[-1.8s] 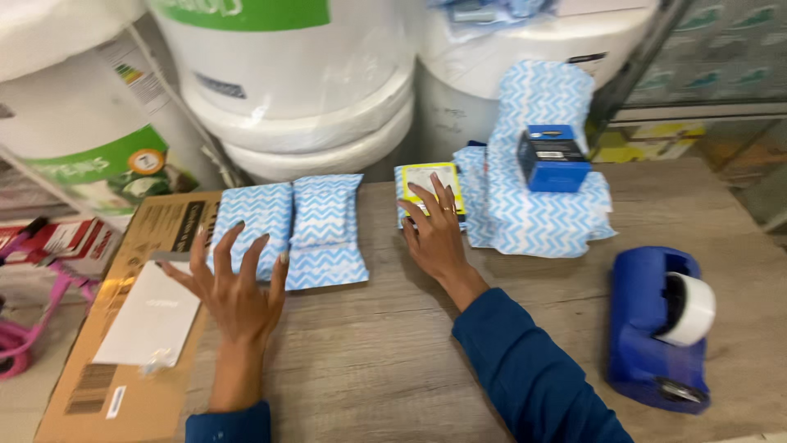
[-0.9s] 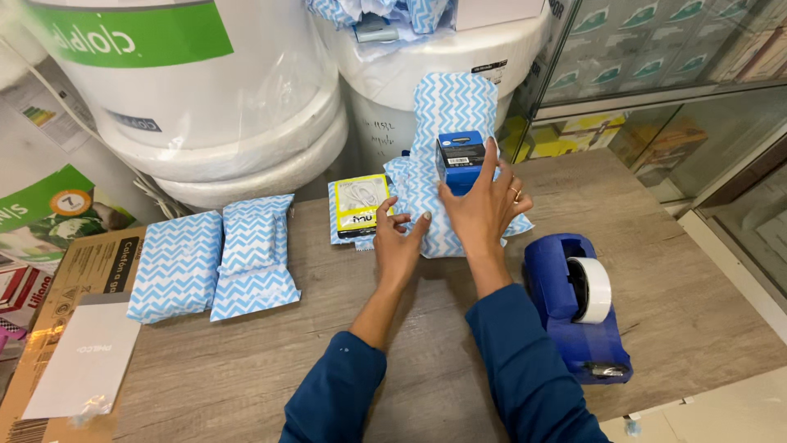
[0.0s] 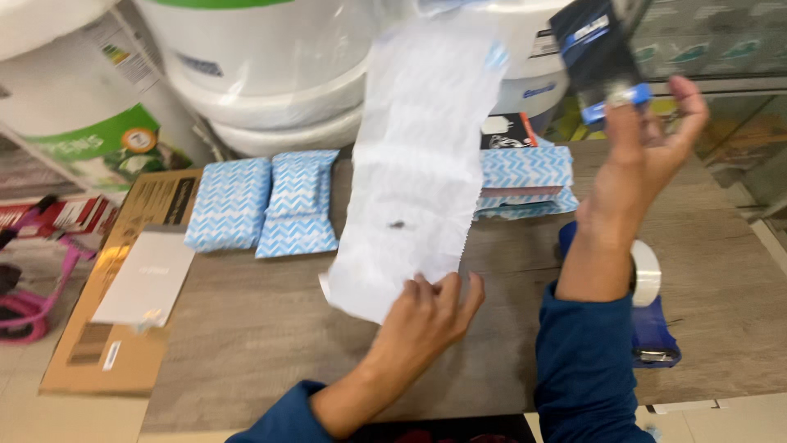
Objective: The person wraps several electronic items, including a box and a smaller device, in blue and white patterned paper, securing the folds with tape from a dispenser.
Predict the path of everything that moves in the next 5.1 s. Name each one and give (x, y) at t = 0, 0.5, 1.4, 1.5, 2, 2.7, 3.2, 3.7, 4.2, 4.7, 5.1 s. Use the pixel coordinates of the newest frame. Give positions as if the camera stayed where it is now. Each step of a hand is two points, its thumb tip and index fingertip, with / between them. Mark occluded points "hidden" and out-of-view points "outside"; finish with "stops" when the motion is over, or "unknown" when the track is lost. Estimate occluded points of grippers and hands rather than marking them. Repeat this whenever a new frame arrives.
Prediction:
blue and black charger box: (599, 59) (434, 230) (408, 295) (411, 295) (413, 284) (417, 325) (423, 308) (422, 318) (419, 317) (412, 325) (410, 316)
blue and white chevron wrapping sheet: (416, 166) (365, 298) (389, 262) (392, 261) (393, 251) (398, 274) (404, 267) (406, 269) (401, 270) (392, 275) (394, 271)
left hand: (448, 289)/(478, 277) (360, 331)/(361, 318) (391, 367)/(362, 290) (394, 370)/(365, 288) (399, 374)/(363, 277) (393, 383)/(369, 288) (395, 379)/(378, 294) (390, 385)/(375, 297) (386, 382)/(385, 369) (382, 360)/(373, 367) (376, 351)/(365, 348)
right hand: (610, 104)/(667, 85) (462, 280)/(480, 190) (433, 330)/(412, 268) (431, 331)/(416, 268) (433, 260)/(450, 320) (428, 359)/(397, 300) (442, 375)/(453, 274) (446, 355)/(440, 294) (446, 380)/(458, 370) (448, 353)/(453, 353) (438, 338)/(434, 330)

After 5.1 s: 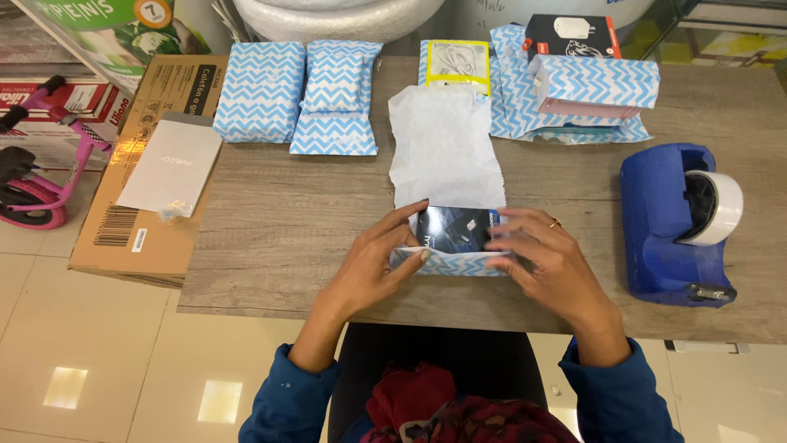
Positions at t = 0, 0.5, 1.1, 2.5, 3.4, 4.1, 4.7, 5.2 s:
blue and white chevron wrapping sheet: (448, 180) (450, 180) (448, 184) (452, 171) (443, 271) (449, 279) (469, 251) (462, 281)
left hand: (424, 257)/(413, 253) (417, 249)/(407, 252) (416, 246)/(406, 253) (439, 254)/(422, 218) (399, 204)/(410, 184) (428, 265)/(434, 263) (440, 252)/(437, 237) (447, 257)/(438, 250)
right hand: (490, 252)/(486, 244) (483, 251)/(502, 256) (486, 244)/(502, 260) (491, 189)/(493, 183) (495, 264)/(488, 237) (489, 273)/(479, 271) (501, 242)/(507, 242) (488, 290)/(492, 261)

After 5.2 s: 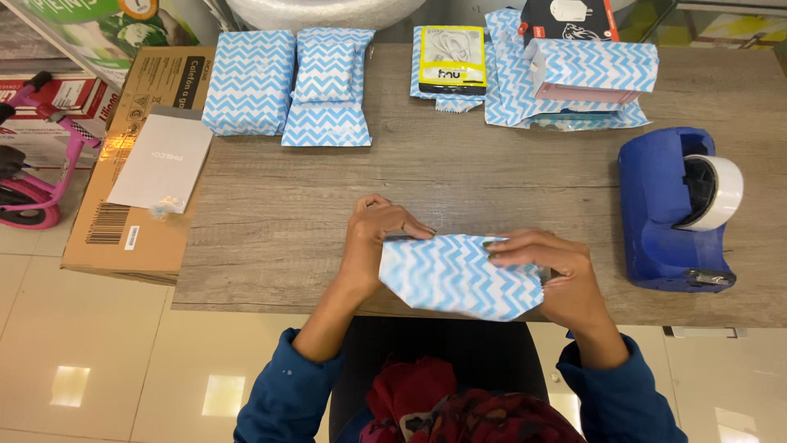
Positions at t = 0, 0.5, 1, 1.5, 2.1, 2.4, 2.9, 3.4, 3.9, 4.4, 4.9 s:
blue and white chevron wrapping sheet: (460, 274) (458, 264) (458, 256) (460, 255) (455, 246) (462, 244) (464, 252) (453, 245) (439, 249) (432, 249) (433, 248)
blue tape dispenser: (676, 209) (676, 209) (676, 209) (676, 209) (676, 209) (676, 209) (676, 209) (667, 224) (522, 203) (482, 164) (478, 162)
left hand: (444, 250)/(435, 244) (434, 269)/(431, 267) (421, 234)/(425, 228) (422, 235)/(425, 231) (431, 281)/(434, 286) (439, 268)/(459, 260) (460, 280)/(465, 258) (465, 256)/(455, 234) (452, 261)/(459, 243) (443, 269)/(485, 242) (444, 264)/(486, 235)
right hand: (485, 283)/(489, 253) (490, 274)/(498, 267) (496, 220)/(491, 223) (485, 286)/(491, 248) (476, 271)/(483, 260) (483, 257)/(483, 251) (547, 257)/(550, 238) (654, 301)/(686, 283) (528, 282)/(547, 255) (498, 234)/(497, 209) (509, 191)/(499, 209)

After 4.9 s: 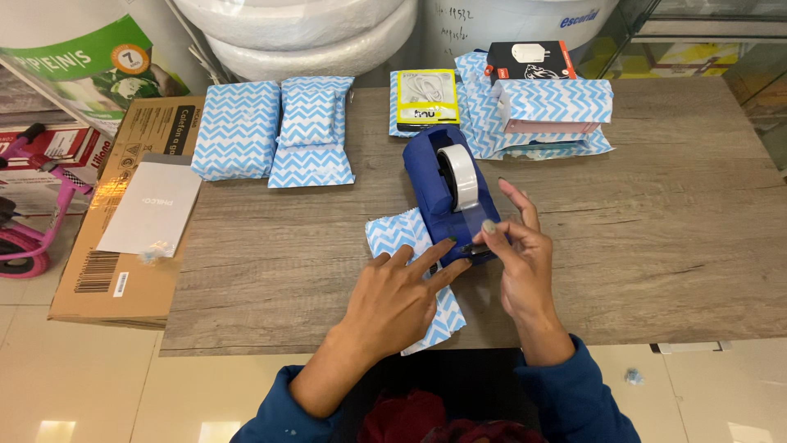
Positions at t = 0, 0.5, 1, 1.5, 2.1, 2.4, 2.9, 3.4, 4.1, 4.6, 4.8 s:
piece of clear tape: (477, 224) (482, 255) (482, 256) (483, 264) (483, 293) (476, 284) (463, 278) (469, 271) (470, 276) (479, 282) (476, 279)
left hand: (426, 293)/(465, 262) (427, 294)/(464, 262) (426, 293)/(465, 261) (425, 293)/(460, 268) (427, 287)/(480, 273) (419, 284)/(464, 264) (461, 281)/(458, 277) (462, 273)/(465, 268) (459, 266)/(464, 272) (474, 280)/(473, 267) (469, 273)/(471, 271)
right hand: (482, 220)/(475, 237) (484, 259)/(477, 275) (476, 254)/(474, 268) (482, 259)/(481, 271) (488, 286)/(477, 293) (480, 292)/(474, 283) (500, 287)/(464, 274) (490, 283)/(489, 276) (489, 273)/(481, 278) (493, 281)/(489, 281) (484, 280)/(484, 281)

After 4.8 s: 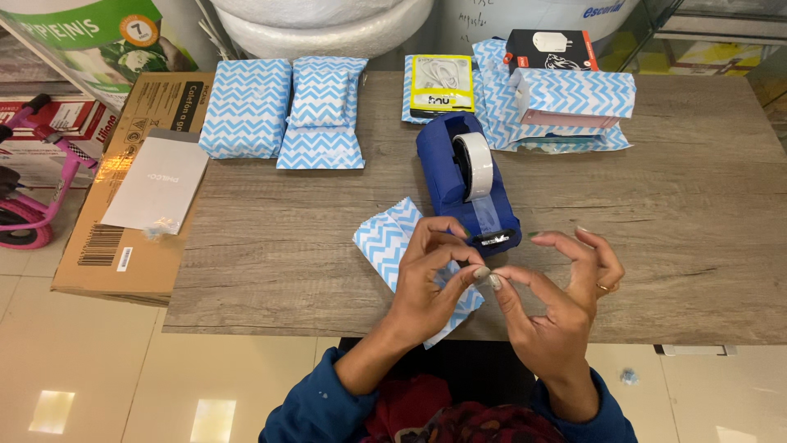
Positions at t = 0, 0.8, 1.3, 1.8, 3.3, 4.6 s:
blue and white chevron wrapping sheet: (417, 271) (393, 277) stops
piece of clear tape: (488, 273) (427, 278) (408, 290) (441, 286) (402, 270) (399, 239)
left hand: (481, 266)/(483, 264) (343, 297)/(270, 269) (388, 293)/(357, 233) (411, 301)/(400, 253) (415, 298)/(383, 223) (415, 308)/(393, 267)
right hand: (497, 274)/(496, 275) (444, 305)/(443, 311) (429, 304)/(432, 313) (452, 282)/(445, 287) (396, 277)/(403, 277) (398, 231)/(404, 231)

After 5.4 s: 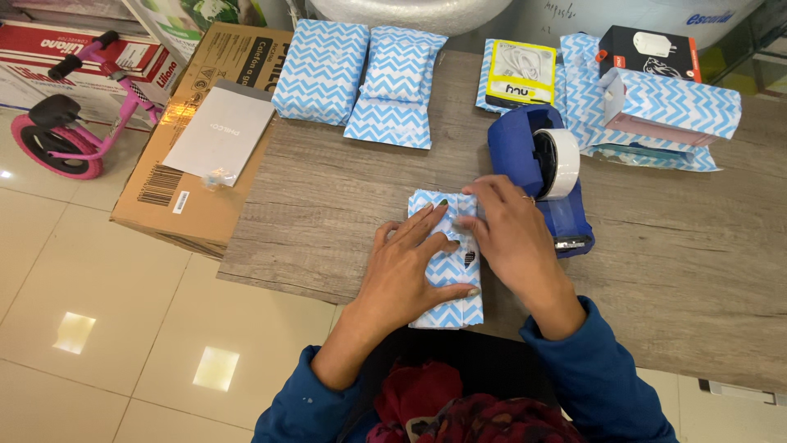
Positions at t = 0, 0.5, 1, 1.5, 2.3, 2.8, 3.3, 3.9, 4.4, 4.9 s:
blue and white chevron wrapping sheet: (445, 258) (444, 255) (435, 236) (426, 233) stops
blue tape dispenser: (540, 180) (540, 180) (540, 180) (536, 182) (544, 180) (547, 181) (554, 187) stops
piece of clear tape: hidden hidden hidden (574, 223) (557, 252) (558, 253) (555, 278) (535, 284) (545, 310) (552, 324)
left hand: (471, 292)/(453, 253) (475, 291)/(456, 228) (466, 261)/(462, 196) (540, 256)/(532, 244) (537, 252)/(534, 240) (533, 249)/(536, 238) (557, 286)/(557, 264) (531, 286)/(525, 287) (534, 304)/(540, 307) (547, 330)/(538, 333)
right hand: (466, 210)/(464, 199) (483, 218)/(473, 205) (592, 248)/(568, 230) (581, 224)/(567, 234) (549, 251)/(548, 264) (553, 250)/(552, 262) (592, 300)/(554, 278) (665, 341)/(615, 332) (567, 307)/(560, 280) (562, 315)/(558, 297)

